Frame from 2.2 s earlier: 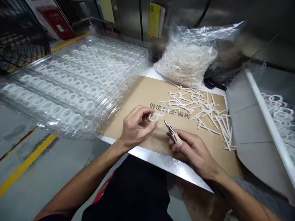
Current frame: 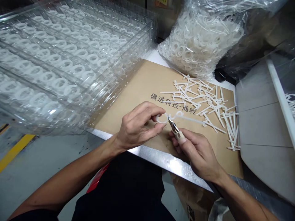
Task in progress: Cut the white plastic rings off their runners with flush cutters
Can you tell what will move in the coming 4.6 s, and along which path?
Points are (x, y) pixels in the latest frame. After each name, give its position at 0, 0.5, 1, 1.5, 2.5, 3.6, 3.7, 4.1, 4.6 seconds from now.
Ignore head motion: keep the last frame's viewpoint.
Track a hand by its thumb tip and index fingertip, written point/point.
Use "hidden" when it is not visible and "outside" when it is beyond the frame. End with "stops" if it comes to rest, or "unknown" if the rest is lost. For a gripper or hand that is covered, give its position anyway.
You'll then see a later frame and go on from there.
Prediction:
flush cutters with beige handles: (177, 131) (176, 130) (195, 121) (194, 122) (194, 120) (195, 122) (191, 121) (191, 122) (189, 122)
white plastic ring: (162, 118) (161, 117) (171, 131) (171, 136) (172, 137) (167, 126) (147, 126) outside outside
white plastic runner: (183, 117) (180, 114) (177, 111) stops
left hand: (164, 120)/(166, 115) (166, 122)/(164, 113) (171, 139)/(175, 128) (171, 141)/(179, 136) (171, 142)/(176, 136) (171, 138)/(168, 124) (155, 137)/(155, 122) outside (82, 3)/(87, 2)
right hand: (177, 135)/(176, 146) (176, 133)/(172, 143) (179, 133)/(180, 128) (176, 133)/(180, 130) (177, 133)/(180, 130) (181, 131)/(180, 124) (181, 132)/(178, 124) (182, 132)/(177, 125) (184, 129)/(177, 124)

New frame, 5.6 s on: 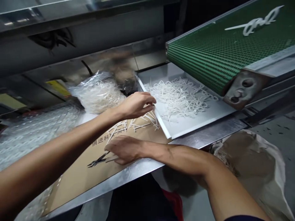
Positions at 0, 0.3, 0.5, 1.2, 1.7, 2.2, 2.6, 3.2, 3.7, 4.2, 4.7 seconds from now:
flush cutters with beige handles: (101, 160) (102, 160) (102, 160) (103, 160) (99, 177) (105, 168) (107, 156) (108, 159) stops
white plastic ring: hidden hidden hidden (163, 94) (130, 128) (99, 160) (90, 161) (87, 164) stops
white plastic runner: hidden hidden hidden (167, 104) (138, 127) (107, 151) (101, 149) (104, 146) (108, 149) stops
white plastic ring: hidden hidden hidden hidden hidden (112, 147) (102, 141) (106, 140) (109, 141) stops
left hand: (152, 107)/(155, 105) (166, 109)/(168, 105) (164, 110)/(167, 107) (164, 94)/(161, 96) unknown

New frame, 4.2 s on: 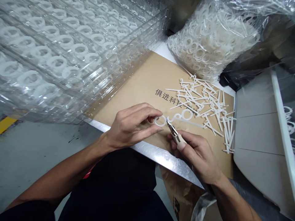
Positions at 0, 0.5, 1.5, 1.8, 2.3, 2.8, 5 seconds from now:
white plastic ring: (160, 120) (160, 121) (161, 122) (161, 121) (160, 122) (159, 121) outside
white plastic runner: (181, 120) (181, 119) (181, 120) (181, 120) (180, 120) (189, 127) (189, 127)
white plastic ring: (187, 114) (187, 115) (186, 115) (186, 115) (185, 114) (197, 133) (197, 133)
left hand: (163, 126)/(163, 119) (162, 128)/(162, 119) (163, 128)/(164, 119) (163, 128)/(164, 119) (162, 128)/(164, 119) (161, 128)/(161, 118) outside

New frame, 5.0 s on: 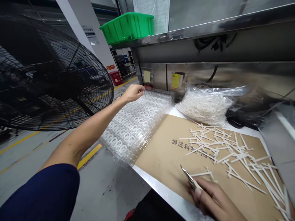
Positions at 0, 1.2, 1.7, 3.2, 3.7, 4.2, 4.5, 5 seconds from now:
flush cutters with beige handles: (193, 182) (174, 217) (188, 195) (195, 181) stops
white plastic runner: (204, 174) (219, 181) (190, 159) (197, 163) (198, 164) stops
white plastic ring: (215, 182) (218, 164) (181, 154) (181, 162) stops
left hand: (144, 93)/(146, 91) (222, 167)/(223, 161) (185, 161)/(181, 150) (182, 169)/(181, 158) stops
right hand: (193, 186)/(193, 200) outside/(176, 215) (190, 210)/(187, 205) (197, 186)/(194, 193) (196, 186)/(192, 191) (197, 186)/(191, 189) (197, 186)/(191, 189) (196, 183)/(192, 191)

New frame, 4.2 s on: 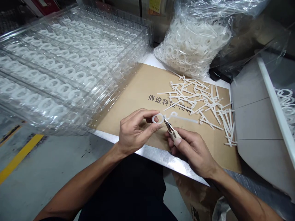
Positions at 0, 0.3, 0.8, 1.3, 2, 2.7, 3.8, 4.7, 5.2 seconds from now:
white plastic runner: (178, 117) (178, 117) (178, 116) (199, 134) stops
white plastic ring: (158, 118) (158, 118) (158, 118) (156, 118) (151, 117) (150, 118) (151, 117) (73, 3) hidden
left hand: (159, 125)/(160, 114) (159, 125)/(159, 113) (160, 126)/(160, 114) (159, 125)/(157, 113) (157, 122)/(150, 112) (156, 123)/(150, 111) (156, 123)/(151, 111) (85, 11)/(86, 9) (105, 15)/(111, 20)
right hand: (173, 137)/(167, 140) (174, 137)/(166, 140) (173, 135)/(167, 142) (171, 133)/(169, 146) (170, 136)/(176, 149) stops

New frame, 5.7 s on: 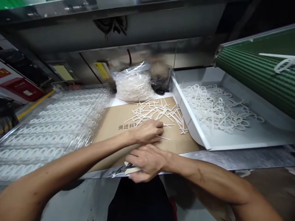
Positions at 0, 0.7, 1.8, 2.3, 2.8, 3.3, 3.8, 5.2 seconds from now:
flush cutters with beige handles: (127, 170) (123, 164) (126, 168) (129, 156) (132, 150) (134, 145) (135, 146) (137, 146)
white plastic runner: (160, 136) hidden (161, 125) stops
white plastic runner with two rings: hidden (208, 112) (130, 139) (130, 138) (126, 133) (125, 132) (126, 135) (128, 136)
left hand: (160, 136)/(158, 135) (204, 113)/(203, 112) (125, 141)/(125, 141) (141, 150)/(145, 132) (120, 143)/(117, 136) (121, 144)/(117, 139) (122, 145)/(118, 139) (123, 145)/(120, 140)
right hand: (130, 177)/(131, 165) (129, 169)/(128, 159) (131, 173)/(130, 161) (129, 160)/(126, 150) (132, 161)/(132, 154) (134, 149)/(136, 156) stops

